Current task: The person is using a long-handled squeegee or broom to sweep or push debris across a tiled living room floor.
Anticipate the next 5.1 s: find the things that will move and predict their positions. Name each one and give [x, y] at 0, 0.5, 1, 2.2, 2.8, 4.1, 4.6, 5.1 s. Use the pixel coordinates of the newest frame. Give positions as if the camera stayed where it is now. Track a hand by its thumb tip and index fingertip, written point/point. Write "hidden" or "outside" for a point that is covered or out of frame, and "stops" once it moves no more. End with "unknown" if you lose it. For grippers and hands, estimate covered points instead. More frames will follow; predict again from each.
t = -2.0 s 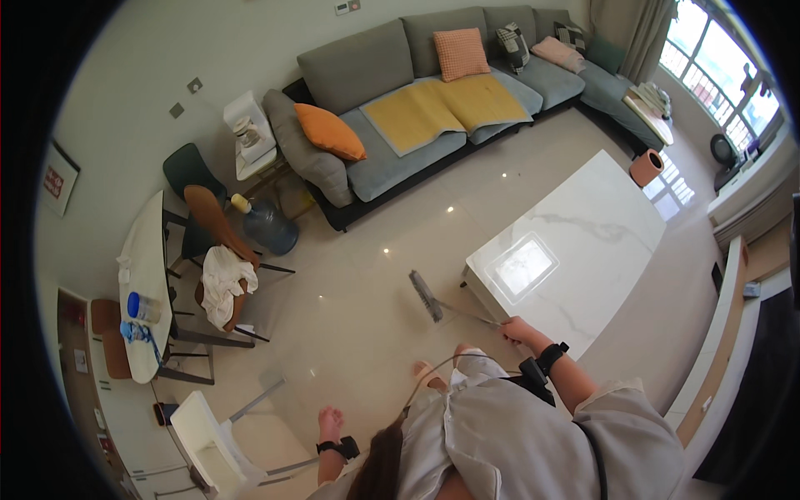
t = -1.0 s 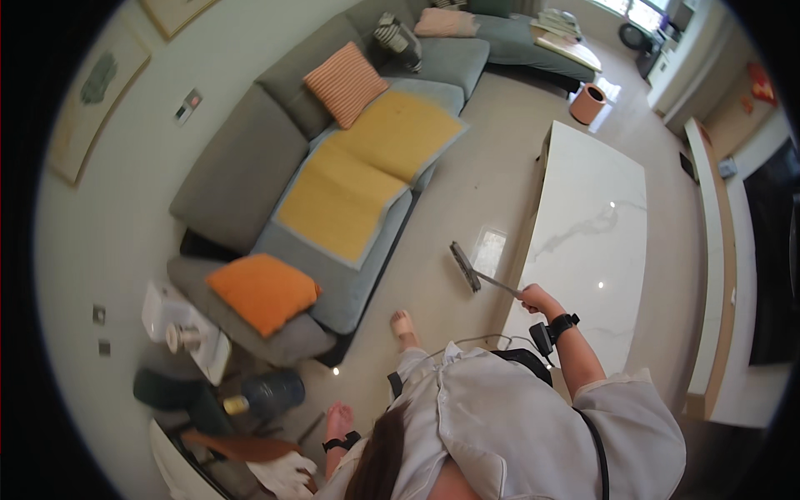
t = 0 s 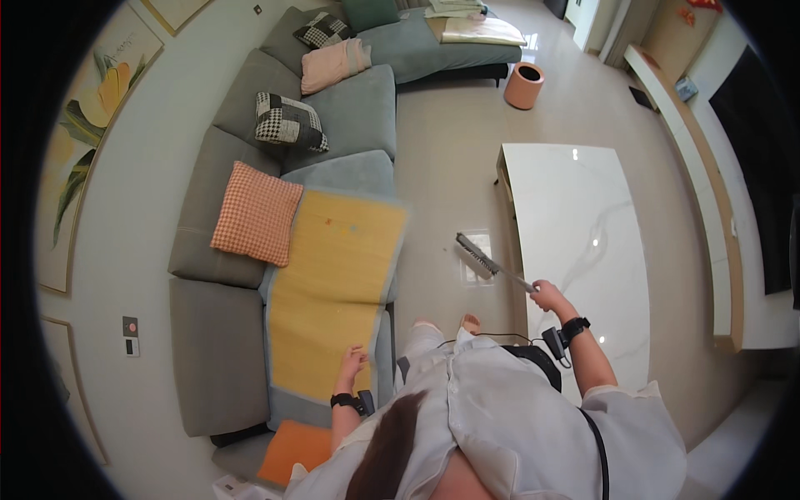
gray long-handled broom: [491, 264] [478, 192] [477, 116] [484, 67] [471, 61] [451, 54] [437, 60] [438, 49]
left hand: [361, 351]/[362, 346] [358, 239]/[360, 237] [348, 142]/[350, 141] [353, 84]/[354, 87] [346, 83]/[345, 89] [368, 85]/[367, 90] [370, 88]/[370, 91] [374, 92]/[373, 97]
right hand: [535, 295]/[535, 288] [528, 221]/[530, 213] [510, 135]/[515, 135] [477, 76]/[479, 80] [457, 76]/[463, 77] [459, 64]/[462, 68] [465, 58]/[465, 62] [457, 55]/[460, 57]

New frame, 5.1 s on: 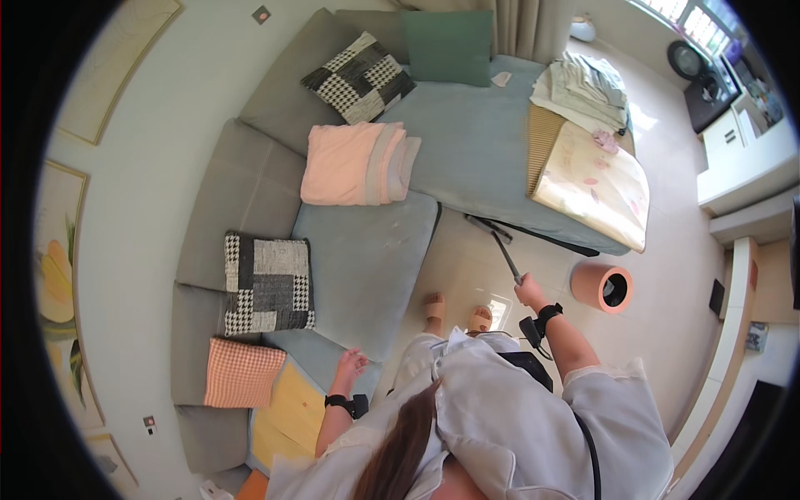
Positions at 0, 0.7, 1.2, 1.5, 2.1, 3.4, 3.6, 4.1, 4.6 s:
gray long-handled broom: [501, 245] [459, 301] [444, 331] [456, 309] [465, 386] [540, 406] [505, 406] [453, 409] [413, 424]
left hand: [358, 356]/[358, 351] [361, 410]/[362, 406] [324, 397]/[326, 392] [323, 413]/[324, 408] [345, 408]/[348, 403] [373, 443]/[374, 436] [373, 454]/[373, 447] [364, 470]/[365, 464] [348, 481]/[349, 475]
right hand: [518, 286]/[523, 282] [507, 342]/[504, 331] [497, 375]/[497, 363] [479, 356]/[485, 348] [497, 431]/[500, 423] [523, 444]/[527, 445] [501, 443]/[504, 446] [462, 448]/[465, 448] [443, 446]/[442, 435]

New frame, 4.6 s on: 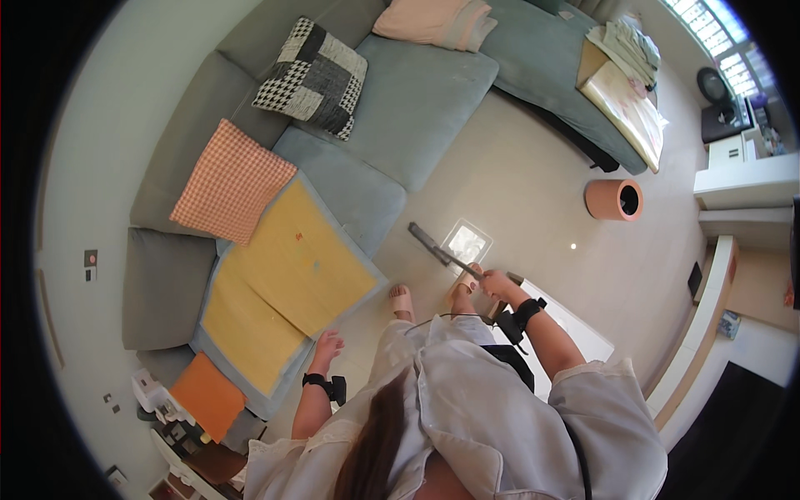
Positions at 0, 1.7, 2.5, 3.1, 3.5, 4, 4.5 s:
gray long-handled broom: [445, 255] [427, 273] [422, 280] [448, 257] [455, 268] [433, 310] [465, 315]
left hand: [337, 341]/[338, 335] [308, 328]/[310, 322] [313, 323]/[315, 317] [319, 322]/[321, 316] [316, 320]/[318, 315] [323, 315]/[325, 308] [359, 331]/[361, 325]
right hand: [478, 286]/[474, 277] [464, 294]/[468, 293] [472, 308]/[468, 302] [493, 299]/[494, 288] [483, 317]/[484, 305] [470, 359]/[472, 349] [497, 359]/[498, 346]

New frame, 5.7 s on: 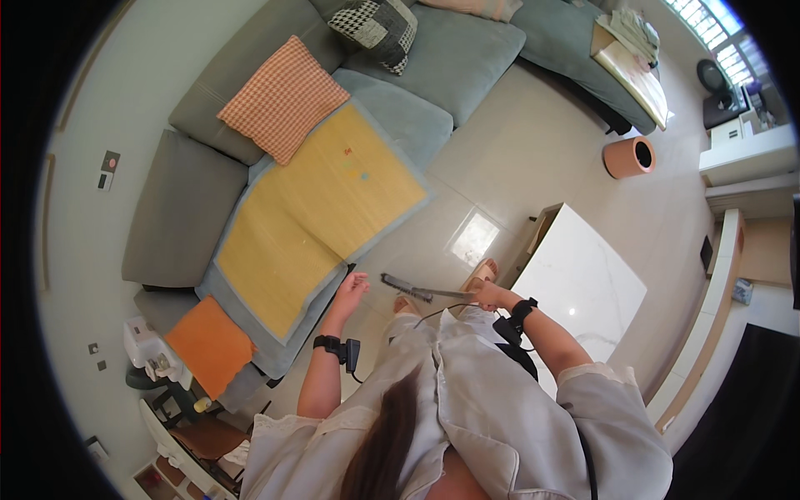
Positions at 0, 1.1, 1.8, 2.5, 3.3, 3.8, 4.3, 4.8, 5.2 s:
gray long-handled broom: [426, 291] [416, 287] [485, 280] [431, 292] [362, 343] [369, 316] [331, 396] [387, 341] [402, 343]
left hand: [364, 284]/[367, 276] [334, 320]/[338, 314] [351, 327]/[354, 320] [359, 361]/[360, 354] [325, 383]/[326, 377] [307, 403]/[308, 397] [310, 404]/[311, 398] [320, 410]/[321, 405] [320, 422]/[321, 416]
right hand: [479, 305]/[477, 302] [448, 327]/[453, 322] [502, 321]/[502, 318] [440, 341]/[443, 344] [410, 351]/[416, 349] [385, 353]/[389, 352] [370, 405]/[374, 398] [423, 373]/[423, 363] [422, 377]/[426, 373]

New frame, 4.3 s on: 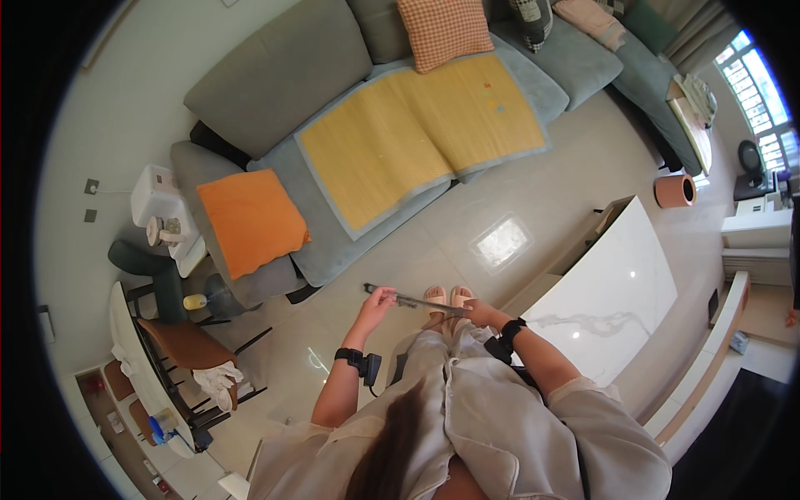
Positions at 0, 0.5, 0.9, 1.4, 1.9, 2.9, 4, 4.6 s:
gray long-handled broom: [411, 300] [505, 245] [507, 259] [418, 299] [371, 350] [382, 340] [379, 372] [396, 432]
left hand: [390, 299]/[393, 293] [401, 310]/[404, 304] [393, 328]/[396, 321] [324, 361]/[327, 354] [311, 377]/[314, 372] [339, 426]/[340, 420] [343, 453]/[344, 448] [354, 452]/[356, 447]
right hand: [463, 316]/[464, 312] [535, 284]/[531, 278] [518, 300]/[517, 299] [426, 356]/[431, 353] [401, 404]/[406, 398] [414, 384]/[418, 369] [404, 403]/[410, 390] [429, 457]/[428, 451]

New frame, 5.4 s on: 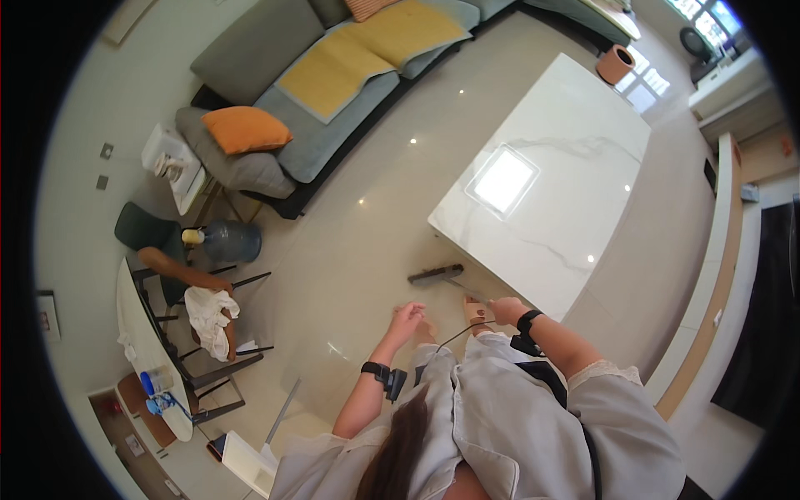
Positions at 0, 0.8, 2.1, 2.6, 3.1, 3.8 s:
gray long-handled broom: [452, 281] [423, 282] [421, 289] [448, 344] [460, 283] [453, 353]
left hand: [421, 314]/[424, 309] [422, 358]/[426, 348] [405, 420]/[406, 412] [407, 413]/[410, 403] [413, 415]/[416, 404] [435, 418]/[439, 407]
right hand: [493, 318]/[494, 312] [465, 316]/[463, 305] [455, 316]/[455, 308] [504, 360]/[501, 353] [495, 315]/[495, 305] [503, 370]/[498, 362]

